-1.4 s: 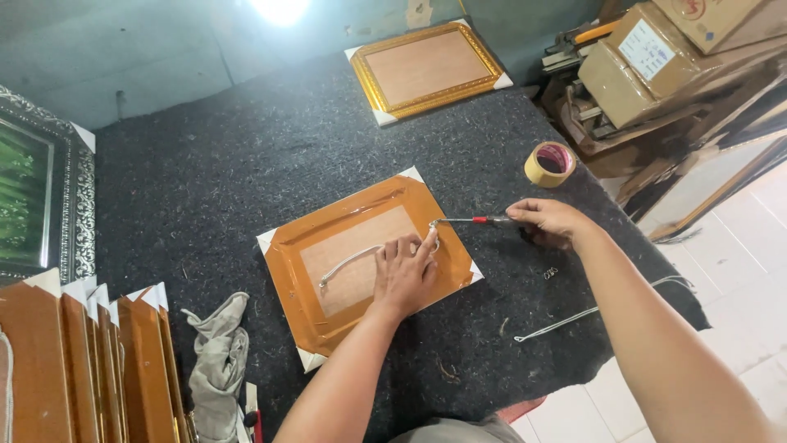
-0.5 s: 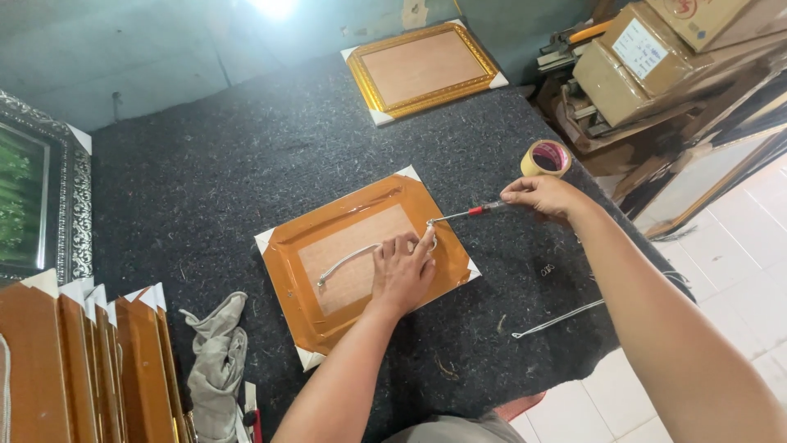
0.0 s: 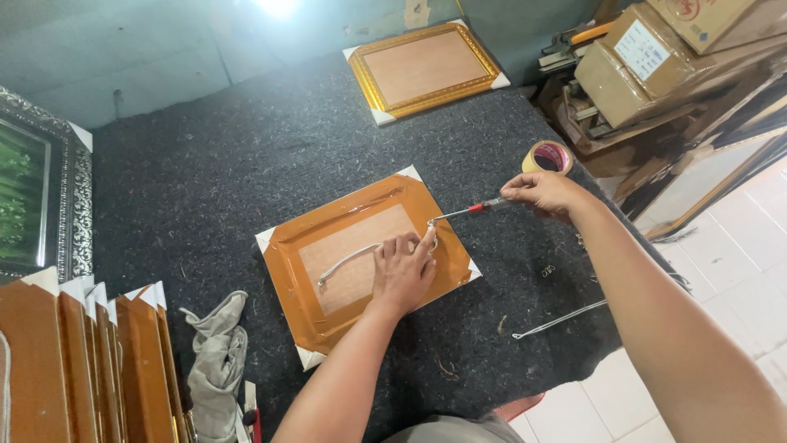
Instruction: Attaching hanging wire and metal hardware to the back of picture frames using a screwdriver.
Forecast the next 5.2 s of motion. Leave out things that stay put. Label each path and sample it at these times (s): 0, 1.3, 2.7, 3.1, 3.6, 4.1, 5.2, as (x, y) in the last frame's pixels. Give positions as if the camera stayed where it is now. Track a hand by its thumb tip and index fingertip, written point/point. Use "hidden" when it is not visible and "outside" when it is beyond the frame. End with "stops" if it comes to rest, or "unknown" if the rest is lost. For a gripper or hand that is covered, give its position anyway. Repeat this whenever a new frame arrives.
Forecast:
screwdriver with red and clear handle: (478, 208) (460, 196) (434, 196) (442, 194) (442, 197) (431, 212) (425, 220)
brown-backed picture frame with white corners: (365, 262) (365, 262) (365, 262) (366, 265) (365, 263) (351, 271) (341, 280)
knotted white hanging cord with metal hanger: (364, 250) (362, 252) (363, 252) (364, 253) (365, 250) (352, 257) (340, 267)
left hand: (432, 264)/(433, 232) (431, 266)/(432, 233) (431, 266)/(429, 239) (431, 266)/(428, 239) (431, 267)/(429, 238) (418, 277)/(417, 248) (407, 288)/(408, 259)
right hand: (505, 196)/(505, 193) (475, 184)/(474, 179) (437, 181)/(421, 175) (444, 192)/(421, 131) (447, 180)/(438, 162) (445, 213)/(413, 182) (419, 185)/(438, 186)

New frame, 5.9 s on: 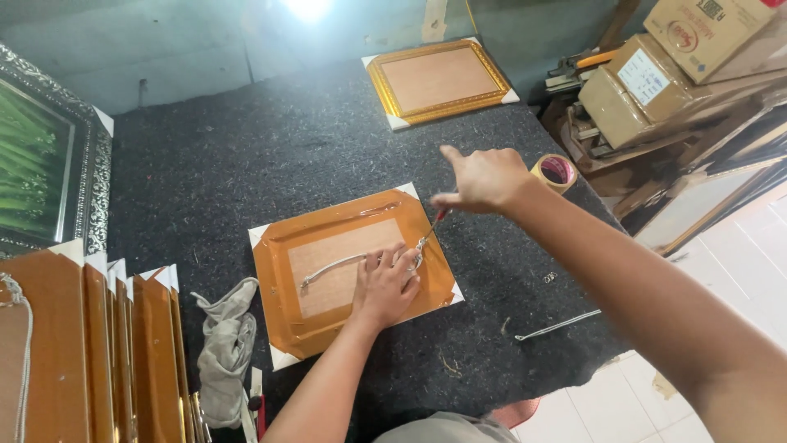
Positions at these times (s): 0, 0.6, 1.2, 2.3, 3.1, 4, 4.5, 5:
right hand: (439, 201)/(447, 159) (461, 199)/(422, 197) (461, 205)/(437, 190) (453, 215)/(428, 188) (465, 209)/(434, 188) (441, 191)/(455, 168) (474, 211)/(442, 200) (468, 203)/(466, 188)

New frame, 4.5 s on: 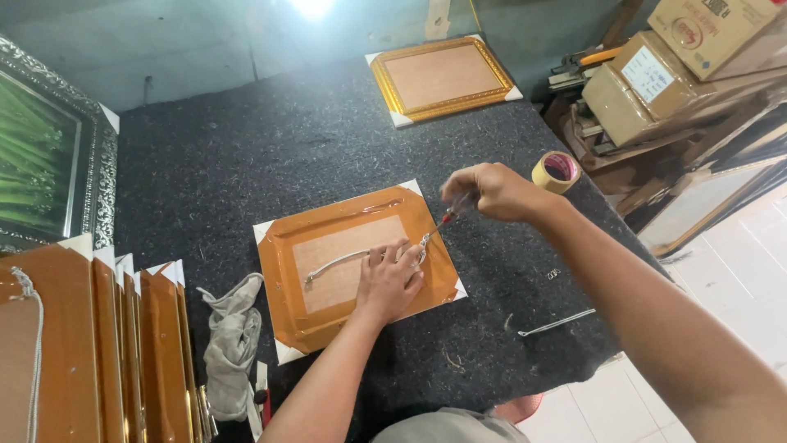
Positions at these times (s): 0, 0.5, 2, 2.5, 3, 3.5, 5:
screwdriver with red and clear handle: (449, 215) (454, 213) (476, 241) (474, 244) stops
left hand: (420, 277)/(422, 250) (419, 277)/(420, 249) (418, 275)/(421, 248) (418, 276)/(421, 248) (418, 274)/(421, 242) (411, 257)/(408, 258) (405, 249)/(404, 262)
right hand: (480, 207)/(448, 196) (474, 199)/(471, 184) (477, 258)/(491, 257) (429, 237)/(424, 225) (430, 239)/(430, 236) (416, 257)/(411, 249) (408, 261)/(410, 249)

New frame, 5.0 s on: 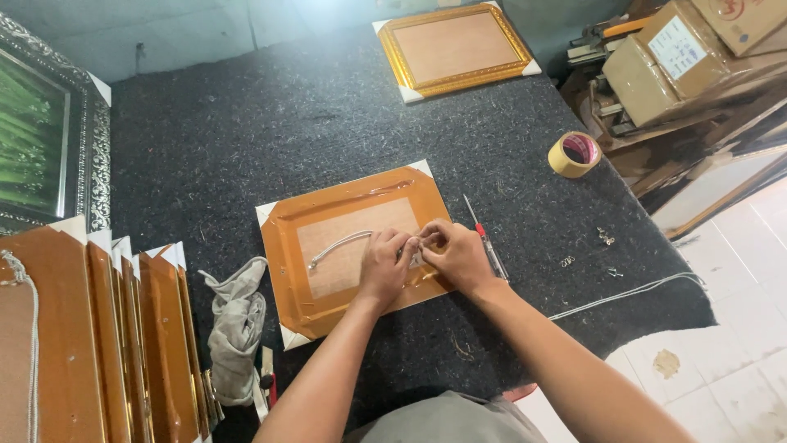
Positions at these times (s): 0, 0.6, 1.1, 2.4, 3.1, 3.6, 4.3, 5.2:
knotted white hanging cord with metal hanger: (360, 234) (359, 234) (360, 233) (391, 230) (406, 222) (367, 230) (365, 262) (339, 271)
left hand: (416, 239)/(414, 252) (413, 236)/(413, 250) (413, 236)/(412, 249) (439, 248)/(435, 235) (382, 267)/(386, 271) (336, 309)/(352, 305) (383, 275)/(382, 273) (370, 277)/(370, 276)
right hand: (418, 250)/(420, 238) (418, 253)/(417, 244) (417, 249)/(417, 237) (647, 269)/(652, 258) (553, 214)/(541, 209) (420, 255)/(418, 249) (396, 275)/(402, 270) (392, 272)/(393, 272)

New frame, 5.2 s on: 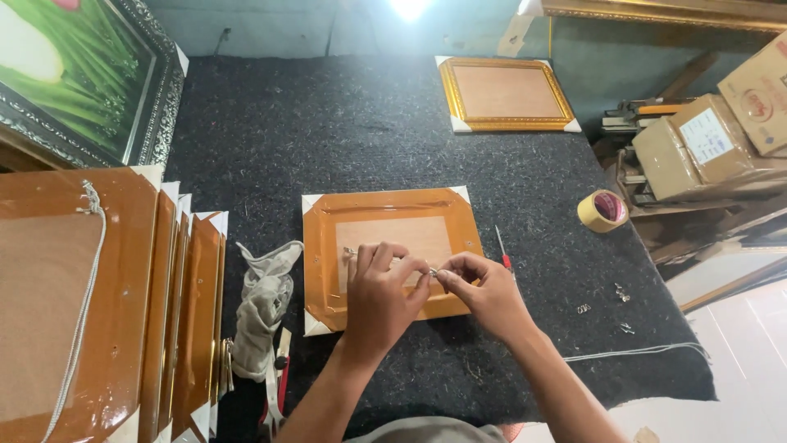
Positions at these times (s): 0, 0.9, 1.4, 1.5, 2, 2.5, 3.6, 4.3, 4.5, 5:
knotted white hanging cord with metal hanger: (400, 262) (416, 272) (426, 264) (431, 257) (436, 274) (422, 271) (420, 275) (436, 253) (430, 257) (430, 262)
left hand: (421, 275)/(423, 274) (426, 274)/(432, 268) (426, 265)/(422, 258) (429, 268)/(424, 263) (426, 268)/(429, 266) (434, 274)/(435, 272) (391, 269)/(392, 259) (438, 271)/(437, 271) (424, 263)/(420, 265) (427, 266)/(423, 266)
right hand: (441, 275)/(440, 276) (439, 282)/(439, 271) (454, 266)/(448, 269) (449, 268)/(445, 272) (437, 271)/(435, 277) (447, 268)/(445, 278) (456, 266)/(450, 271) (460, 263)/(458, 266) (474, 252)/(481, 248) (437, 272)/(436, 263)

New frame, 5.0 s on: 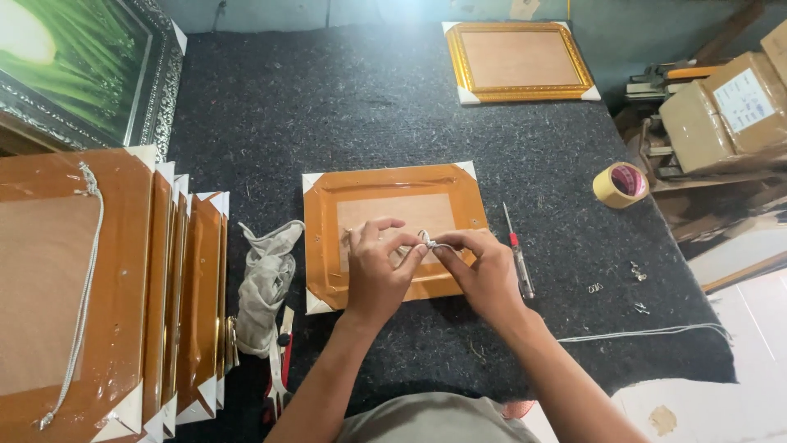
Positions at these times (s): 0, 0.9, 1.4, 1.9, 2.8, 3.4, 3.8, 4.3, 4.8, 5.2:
left hand: (424, 245)/(420, 245) (411, 260)/(411, 258) (416, 262)/(416, 258) (425, 270)/(425, 264) (432, 265)/(429, 257) (430, 259)/(430, 255) (426, 263)/(421, 260) (426, 262)/(429, 241) (423, 245)/(426, 245) (413, 237)/(418, 257)
right hand: (435, 252)/(434, 242) (436, 256)/(433, 243) (427, 255)/(435, 244) (434, 257)/(455, 252) (436, 255)/(456, 247) (440, 255)/(463, 249) (437, 260)/(456, 254) (450, 260)/(457, 245) (430, 257)/(425, 243) (427, 250)/(423, 248)

